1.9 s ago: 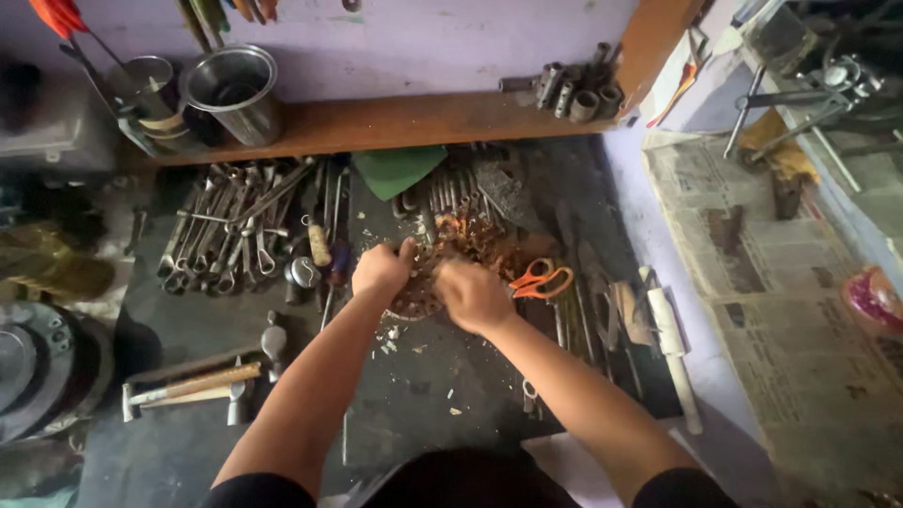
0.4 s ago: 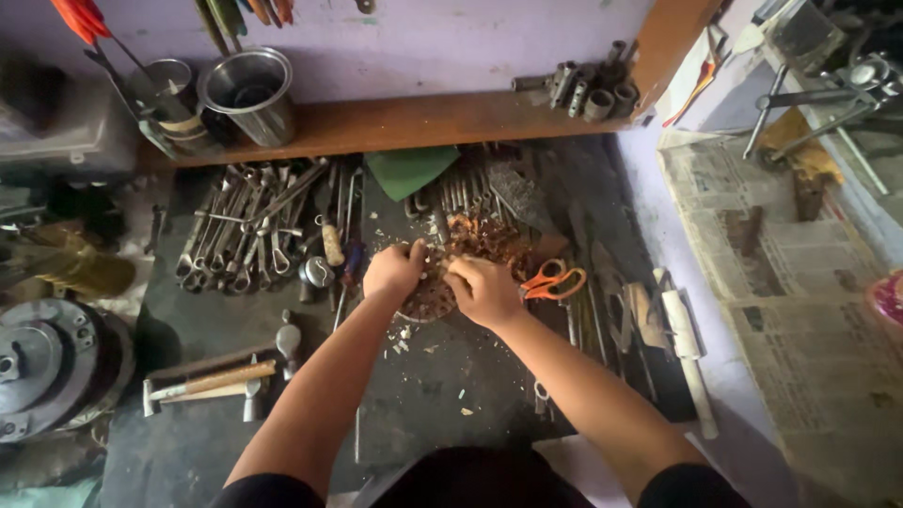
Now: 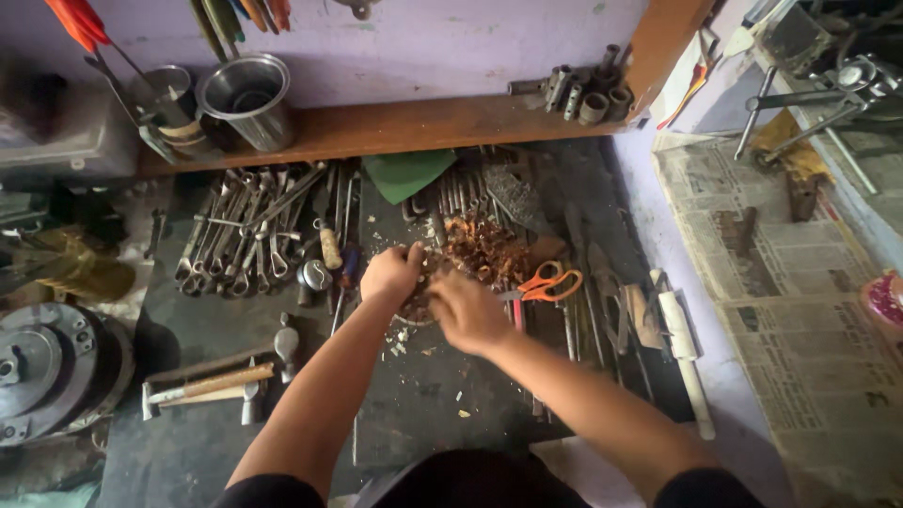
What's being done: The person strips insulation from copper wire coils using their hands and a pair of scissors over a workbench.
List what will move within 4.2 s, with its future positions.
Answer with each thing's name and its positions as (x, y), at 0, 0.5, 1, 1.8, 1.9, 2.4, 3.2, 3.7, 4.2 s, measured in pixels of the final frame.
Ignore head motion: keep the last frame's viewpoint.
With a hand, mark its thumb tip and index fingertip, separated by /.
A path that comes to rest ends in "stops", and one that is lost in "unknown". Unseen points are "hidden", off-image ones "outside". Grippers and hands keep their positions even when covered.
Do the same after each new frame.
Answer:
small piece of sandpaper: (436, 277) (435, 279) (444, 272) (451, 265) (451, 267) (452, 274) (448, 273) (445, 273) hidden
right hand: (435, 303)/(433, 292) (437, 319)/(428, 291) (440, 318)/(438, 288) (448, 298)/(445, 275) (435, 335)/(430, 315) (456, 297)/(448, 279) (434, 341)/(424, 333) (447, 286)/(442, 283) (441, 318)/(432, 315)

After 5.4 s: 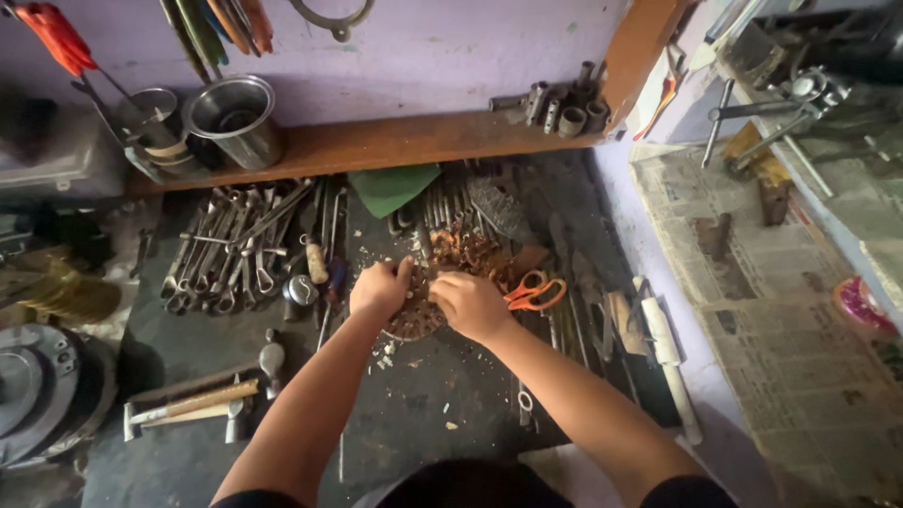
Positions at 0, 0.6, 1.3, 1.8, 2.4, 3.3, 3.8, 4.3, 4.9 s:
right hand: (434, 295)/(435, 291) (428, 328)/(425, 323) (416, 346)/(416, 343) (419, 344)/(420, 346) (430, 323)/(426, 324) (412, 344)/(413, 350) (435, 309)/(429, 307) (422, 340)/(410, 332) (424, 330)/(418, 327)

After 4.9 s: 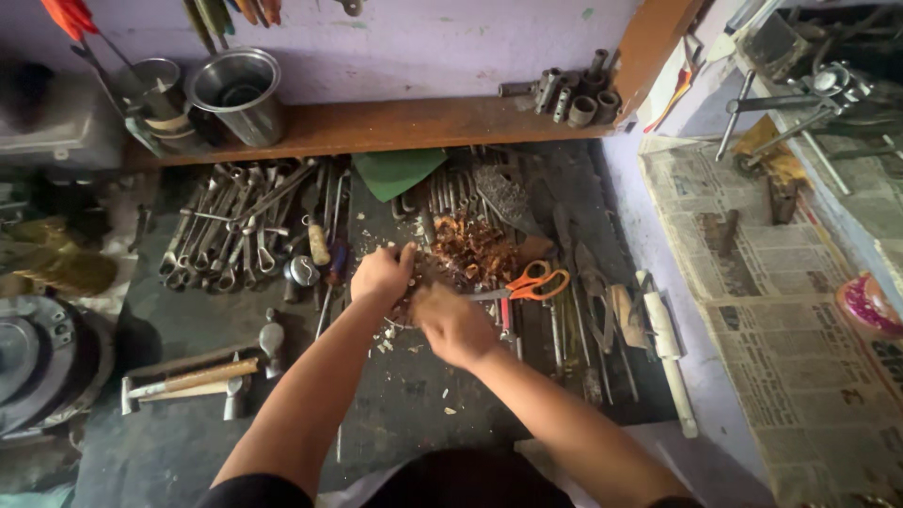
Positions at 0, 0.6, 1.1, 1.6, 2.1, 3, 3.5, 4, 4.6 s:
small piece of sandpaper: hidden hidden (428, 278) hidden hidden hidden (409, 314) (427, 291) (431, 292)
left hand: (412, 245)/(400, 257) (407, 243)/(395, 257) (404, 242)/(395, 254) (408, 244)/(396, 257) (410, 244)/(399, 257) (408, 243)/(394, 260) (399, 243)/(392, 256) (417, 250)/(411, 243) (438, 258)/(421, 263)
right hand: (423, 319)/(417, 315) (431, 295)/(427, 296) (427, 281)/(424, 278) (424, 312)/(426, 315) (413, 331)/(409, 329) (423, 303)/(421, 304) (408, 324)/(413, 318) (427, 307)/(429, 302) (422, 305)/(424, 299)

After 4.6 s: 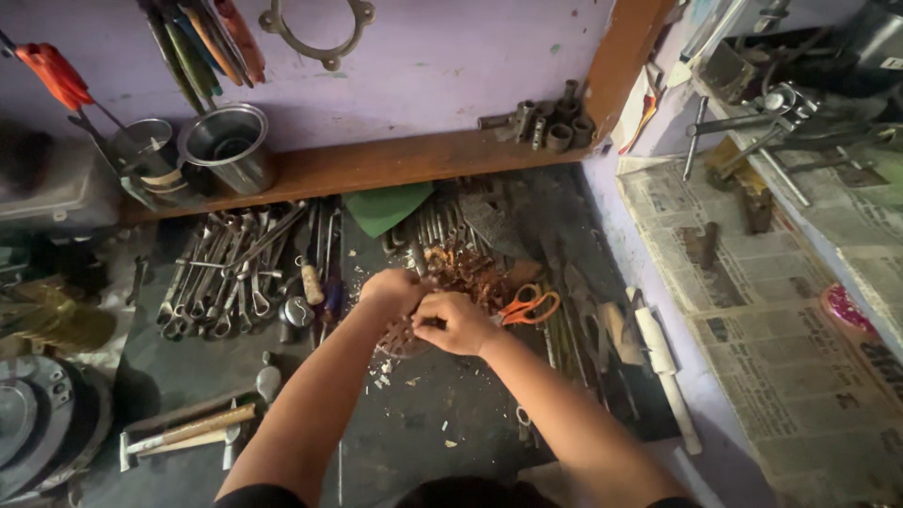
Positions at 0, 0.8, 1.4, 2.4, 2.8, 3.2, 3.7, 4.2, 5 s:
small piece of sandpaper: (425, 319) (428, 290) hidden (399, 335) hidden hidden hidden (396, 340) hidden
left hand: (431, 286)/(416, 292) (412, 270)/(400, 282) (413, 270)/(396, 289) stops
right hand: (416, 332)/(418, 327) (429, 315)/(423, 319) (419, 340)/(415, 341) (399, 361)/(397, 356) (406, 357)/(404, 358) (423, 338)/(417, 332) (420, 313)/(418, 318) (395, 368)/(393, 367) (422, 325)/(419, 327)

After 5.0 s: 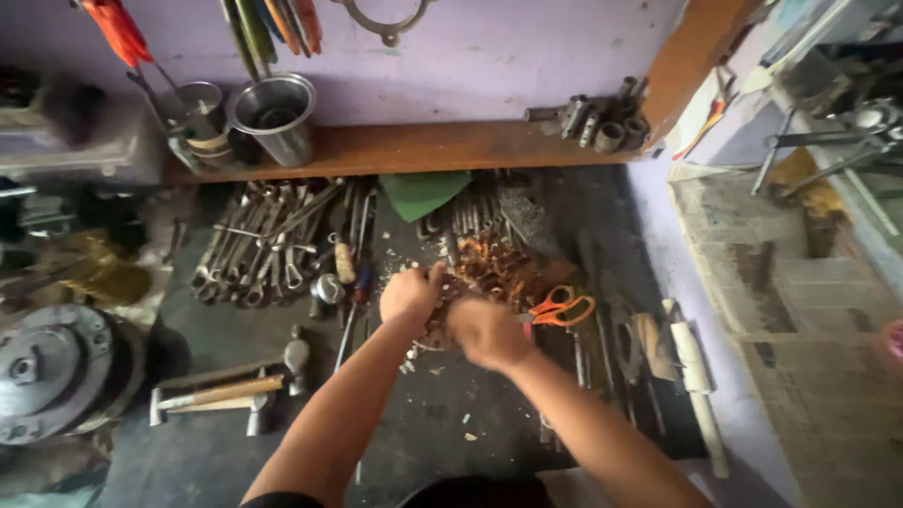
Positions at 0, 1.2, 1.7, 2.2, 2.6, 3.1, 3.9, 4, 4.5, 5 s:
right hand: (455, 324)/(452, 326) (450, 313)/(448, 312) (433, 347)/(434, 341) (438, 345)/(435, 348) (452, 336)/(446, 334) (459, 305)/(456, 306) (433, 350)/(438, 355) (440, 350)/(438, 351) (459, 299)/(458, 299) (440, 345)/(437, 348)

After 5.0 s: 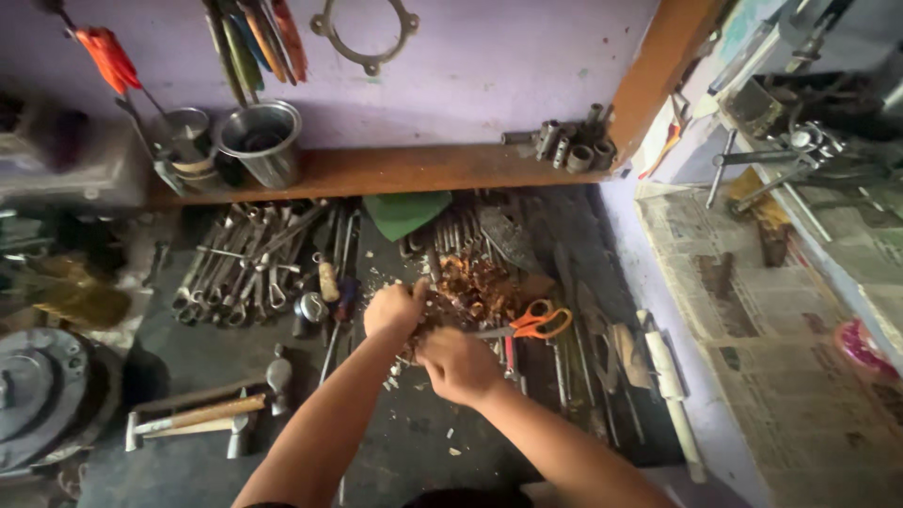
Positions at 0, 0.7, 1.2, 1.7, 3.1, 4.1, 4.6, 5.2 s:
small piece of sandpaper: hidden hidden hidden (447, 311) (422, 351) (441, 317) (420, 349) (447, 310)
right hand: (427, 357)/(425, 360) (427, 357)/(426, 356) (428, 364)/(428, 368) (445, 318)/(445, 318) (426, 369)/(426, 368) (441, 325)/(439, 325) (421, 377)/(422, 366) (440, 345)/(444, 316)

